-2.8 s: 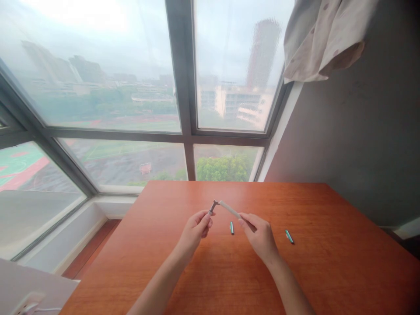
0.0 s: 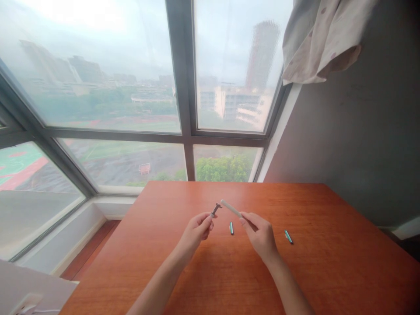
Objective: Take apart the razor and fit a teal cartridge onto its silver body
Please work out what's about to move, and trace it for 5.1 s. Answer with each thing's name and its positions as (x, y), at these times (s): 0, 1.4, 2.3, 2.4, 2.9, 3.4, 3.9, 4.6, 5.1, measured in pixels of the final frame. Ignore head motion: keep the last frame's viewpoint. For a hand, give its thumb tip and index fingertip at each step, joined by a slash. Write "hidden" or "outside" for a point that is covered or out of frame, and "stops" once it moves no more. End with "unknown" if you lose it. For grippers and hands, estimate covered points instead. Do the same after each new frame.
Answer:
left hand: (215, 218)/(218, 220) (211, 215)/(212, 211) stops

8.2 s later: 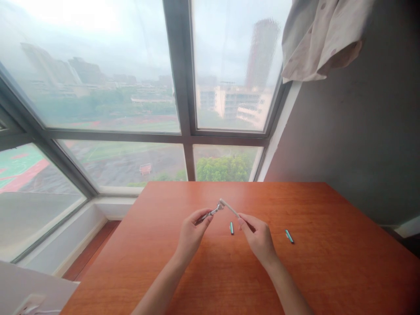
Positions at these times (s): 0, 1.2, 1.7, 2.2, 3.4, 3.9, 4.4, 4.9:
white toothbrush: (239, 217) (241, 217) (238, 219) (240, 217) (241, 216) (240, 217) (260, 220) (272, 231)
right hand: (240, 219)/(234, 219) (242, 220)/(236, 218) (241, 221)/(235, 219) (242, 220)/(236, 216) (243, 219)/(238, 216) (242, 218)/(237, 219) (259, 218)/(257, 221) (271, 225)/(269, 227)

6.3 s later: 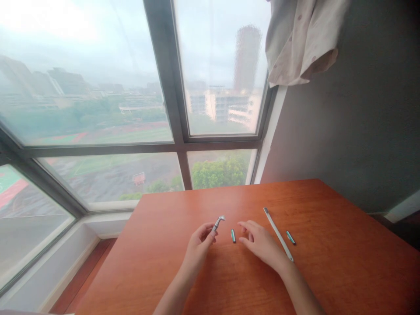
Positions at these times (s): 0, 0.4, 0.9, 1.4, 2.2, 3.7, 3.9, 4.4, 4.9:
silver razor handle: (213, 232) (211, 231) (212, 232) (213, 230) (219, 232) stops
teal razor cartridge: (234, 235) (233, 236) (232, 235) (233, 219) (234, 220) stops
left hand: (219, 233)/(219, 227) (216, 230)/(217, 228) (218, 232)/(219, 230) (219, 231)/(220, 228) (222, 237)/(226, 228) stops
right hand: (244, 238)/(237, 227) (238, 244)/(232, 234) (237, 241)/(235, 240) (235, 223)/(233, 217) (238, 227)/(233, 216) stops

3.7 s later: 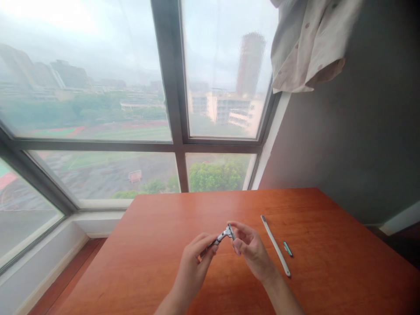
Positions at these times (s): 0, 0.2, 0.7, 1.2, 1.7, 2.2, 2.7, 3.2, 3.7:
silver razor handle: (215, 242) (215, 243) (214, 242) (214, 243) (213, 242) (209, 241) (221, 250) (258, 241) (265, 241)
teal razor cartridge: (231, 232) (231, 232) (231, 231) (232, 232) (230, 232) (218, 218) (220, 227) (249, 220) (256, 221)
left hand: (218, 246)/(225, 238) (218, 247)/(225, 238) (218, 246)/(223, 237) (218, 246)/(224, 237) (217, 245)/(223, 240) (212, 236)/(217, 236) (222, 246)/(230, 251) (224, 254)/(228, 258) (223, 254)/(228, 258)
right hand: (234, 240)/(228, 225) (233, 242)/(227, 226) (235, 239)/(228, 225) (235, 239)/(229, 225) (233, 239)/(229, 228) (226, 236)/(223, 234) (220, 242)/(218, 242) (256, 232)/(255, 236) (262, 233)/(263, 238)

